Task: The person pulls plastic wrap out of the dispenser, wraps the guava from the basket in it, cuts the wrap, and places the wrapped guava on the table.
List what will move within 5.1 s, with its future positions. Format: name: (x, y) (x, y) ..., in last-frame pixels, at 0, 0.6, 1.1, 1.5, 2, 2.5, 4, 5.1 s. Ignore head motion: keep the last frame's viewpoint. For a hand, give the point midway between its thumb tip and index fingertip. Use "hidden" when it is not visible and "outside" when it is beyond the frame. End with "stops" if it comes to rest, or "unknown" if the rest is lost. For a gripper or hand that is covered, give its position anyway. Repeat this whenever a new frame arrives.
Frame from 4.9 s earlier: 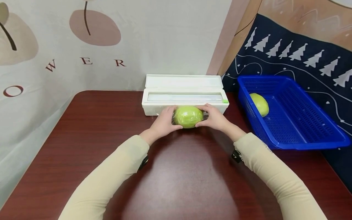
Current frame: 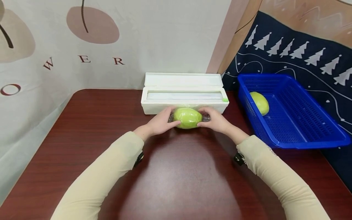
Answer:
small green cutter slider: (225, 100) (225, 100) (225, 100) (225, 100) (225, 100) (225, 100) (225, 100) (209, 101)
left hand: (174, 115) (174, 117) (173, 117) (174, 108) (188, 99) (203, 97) (218, 100) (202, 100)
right hand: (193, 118) (193, 119) (194, 119) (207, 104) (218, 98) stops

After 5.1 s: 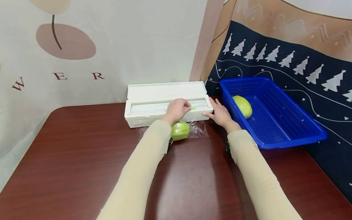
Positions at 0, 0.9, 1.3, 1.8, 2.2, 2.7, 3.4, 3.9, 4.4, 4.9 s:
clear plastic wrap sheet: (180, 129) (180, 129) (180, 129) (180, 129) (180, 129) (180, 129) (180, 129) (180, 129) (180, 129) (167, 137)
small green cutter slider: (193, 108) (176, 109) (172, 109) (146, 112) (134, 113) (133, 113) (133, 112) (128, 113) stops
left hand: (186, 108) (169, 110) (164, 110) (139, 111) (126, 113) (125, 113) (124, 113) (119, 114) (121, 123) (134, 125)

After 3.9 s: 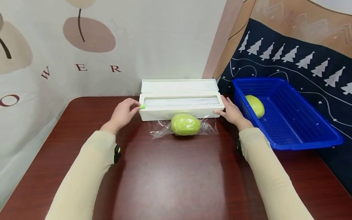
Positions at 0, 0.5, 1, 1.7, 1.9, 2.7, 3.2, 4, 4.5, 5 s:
green guava: (185, 125) (185, 125) (185, 125) (185, 125) (185, 125) (185, 125) (185, 125) (187, 133) stops
clear plastic wrap sheet: (185, 124) (185, 124) (185, 124) (185, 124) (185, 124) (185, 123) (185, 123) (186, 131) (186, 133) (189, 131)
left hand: (134, 107) (136, 116) (147, 118) (143, 112) (142, 111) (145, 111) (146, 111) (148, 132) (162, 123) (180, 132)

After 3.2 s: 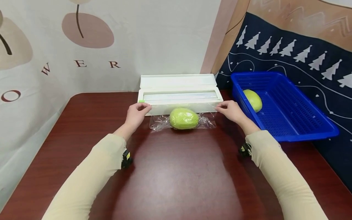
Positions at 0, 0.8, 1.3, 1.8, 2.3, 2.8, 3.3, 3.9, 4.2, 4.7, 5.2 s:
green guava: (184, 119) (185, 127) (186, 129) (185, 127) (186, 126) (186, 125) (185, 124) (185, 124) (185, 124) (184, 122) (182, 122)
clear plastic wrap sheet: (183, 117) (184, 125) (184, 128) (187, 125) (186, 125) (188, 124) (188, 122) (186, 123) (187, 122) (184, 123) (176, 123)
left hand: (145, 107) (147, 127) (160, 118) (178, 127) unknown
right hand: (212, 109) (209, 119) (207, 123) (210, 107) (188, 128) (210, 127) (203, 117) (188, 113) (198, 102) (183, 121) (182, 120)

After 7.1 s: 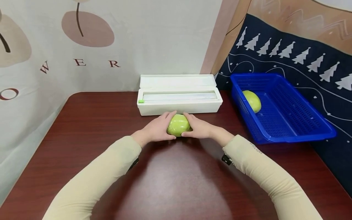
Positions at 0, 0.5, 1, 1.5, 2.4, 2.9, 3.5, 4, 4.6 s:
green guava: (179, 125) (178, 126) (178, 125) (179, 126) (180, 127) (182, 130) (180, 130) (178, 126) (158, 104)
clear plastic wrap sheet: (179, 125) (178, 126) (178, 125) (179, 126) (180, 127) (182, 130) (180, 130) (178, 126) (158, 104)
left hand: (171, 124) (172, 127) (163, 126) (164, 124) (165, 126) (165, 130) (169, 125) (167, 122) (144, 101)
right hand: (178, 124) (174, 127) (182, 126) (184, 125) (187, 126) (187, 121) (183, 126) (179, 124) (161, 100)

